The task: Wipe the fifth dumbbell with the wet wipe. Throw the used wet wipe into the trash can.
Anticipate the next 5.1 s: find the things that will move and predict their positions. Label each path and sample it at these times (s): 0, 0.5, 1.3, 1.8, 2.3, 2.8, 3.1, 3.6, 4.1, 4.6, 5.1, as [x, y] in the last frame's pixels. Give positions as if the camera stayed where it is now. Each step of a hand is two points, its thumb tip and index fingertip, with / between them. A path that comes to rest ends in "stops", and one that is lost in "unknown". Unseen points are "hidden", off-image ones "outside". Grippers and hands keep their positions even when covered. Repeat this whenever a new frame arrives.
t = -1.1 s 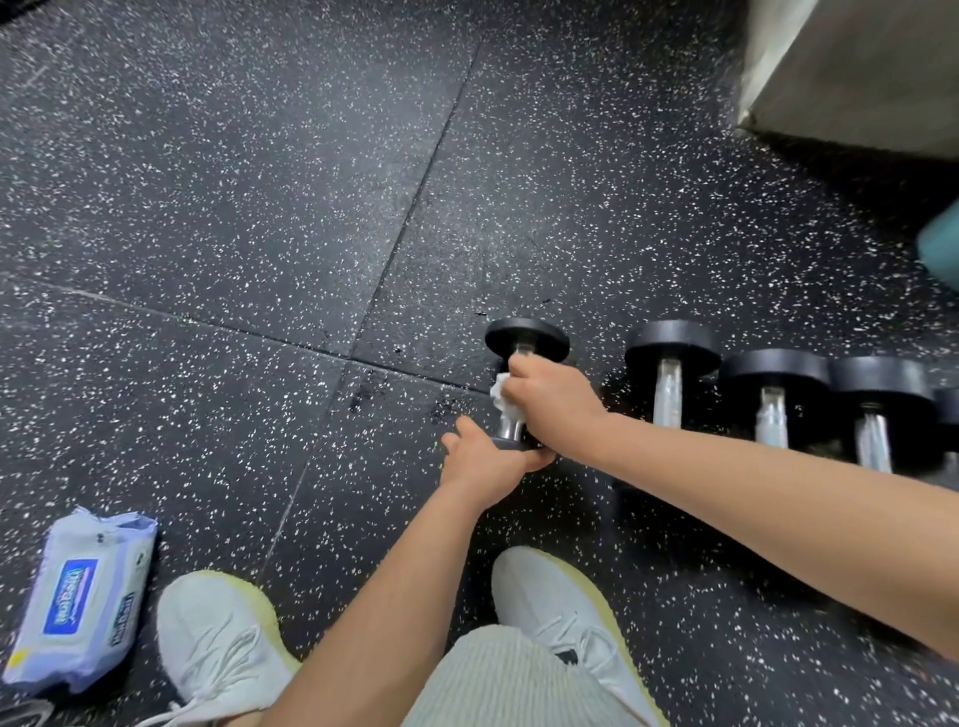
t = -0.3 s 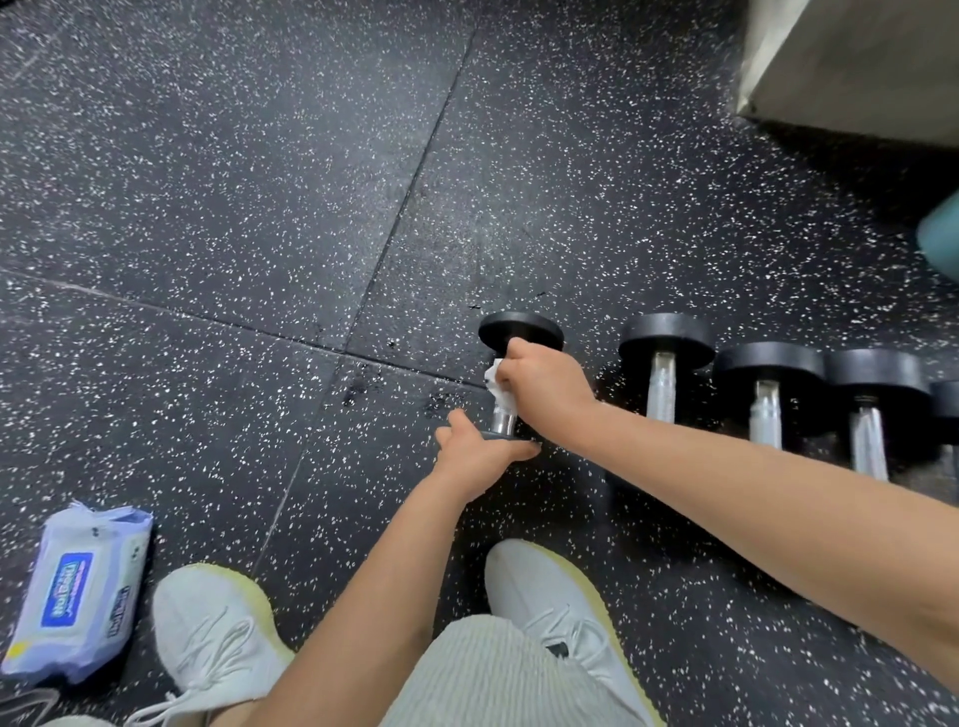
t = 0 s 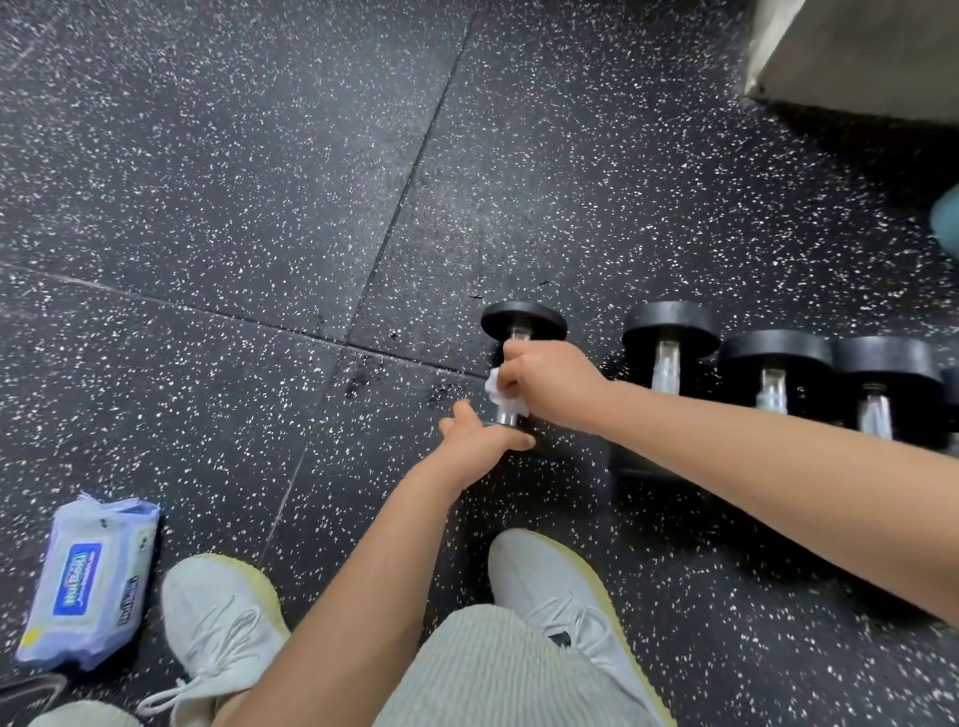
white wet wipe: [502, 393] [506, 385] [509, 410] [517, 393] [532, 376] [543, 373] [537, 388] [554, 415] [549, 417] [549, 388] [535, 339]
small black dumbbell with chrome handle: [514, 375] [518, 377] [528, 376] [531, 375] [542, 379] [552, 381] [550, 382] [568, 383] [573, 384] [572, 388] [609, 438]
left hand: [529, 436]/[463, 398] [538, 431]/[463, 400] [543, 435]/[477, 400] [541, 428]/[480, 396] [565, 434]/[489, 398] [587, 443]/[502, 399] [562, 433]/[499, 401] [605, 451]/[516, 410] [612, 457]/[521, 415] [613, 455]/[522, 409] [519, 386]/[499, 314]
right hand: [506, 394]/[509, 398] [509, 382]/[506, 387] [518, 411]/[513, 412] [541, 407]/[531, 399] [555, 378]/[543, 374] [556, 373]/[551, 372] [563, 397]/[553, 397] [577, 417]/[562, 420] [576, 425]/[568, 429] [566, 392]/[565, 389] [536, 322]/[530, 330]

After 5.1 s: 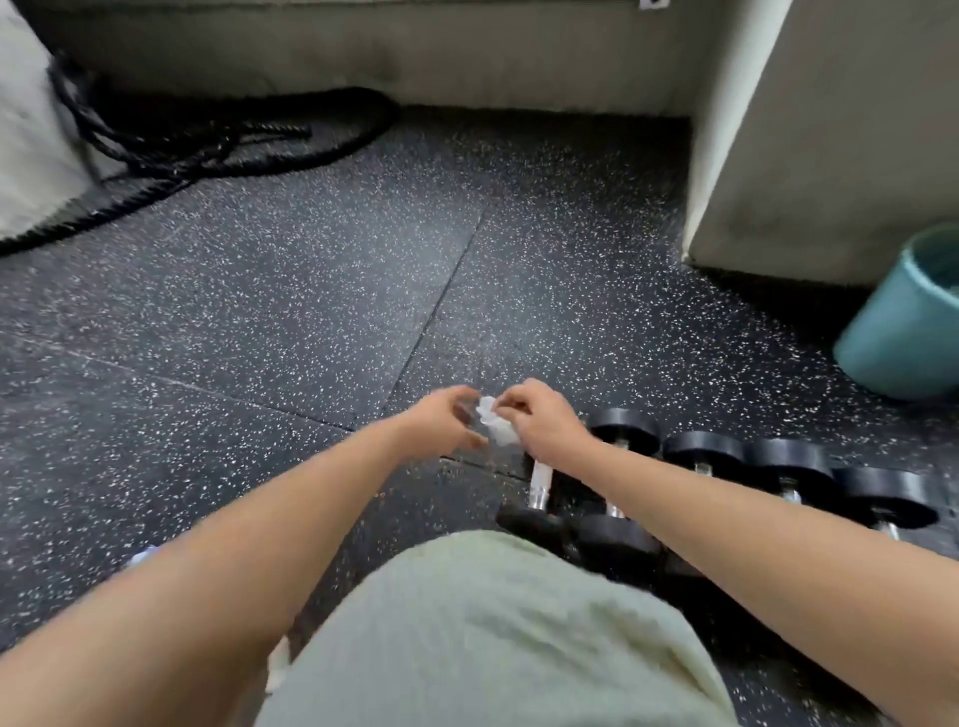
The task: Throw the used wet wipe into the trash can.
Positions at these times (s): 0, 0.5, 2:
white wet wipe: [496, 421] [318, 193] outside
left hand: [484, 453]/[476, 406] [324, 213]/[322, 168] outside
right hand: [497, 410]/[493, 415] [298, 148]/[318, 184] outside

